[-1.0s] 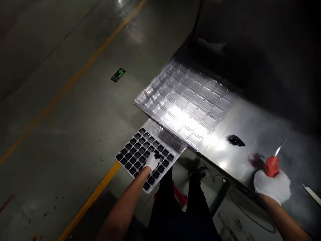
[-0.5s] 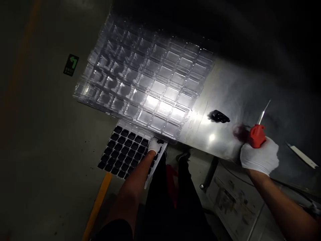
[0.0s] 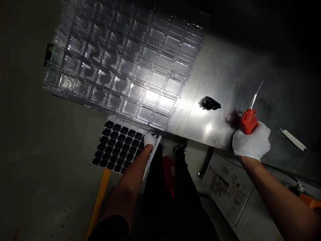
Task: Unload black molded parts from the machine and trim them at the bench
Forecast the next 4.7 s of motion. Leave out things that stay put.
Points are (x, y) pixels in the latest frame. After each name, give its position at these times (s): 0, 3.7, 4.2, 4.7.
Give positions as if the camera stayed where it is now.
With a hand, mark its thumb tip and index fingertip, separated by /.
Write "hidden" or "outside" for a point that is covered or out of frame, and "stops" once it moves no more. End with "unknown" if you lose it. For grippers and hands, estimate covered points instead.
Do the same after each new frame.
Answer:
red air blow gun with metal nozzle: (249, 120) (255, 128) (253, 128) (250, 128)
right hand: (241, 128)/(247, 125) (256, 140)/(243, 128) unknown

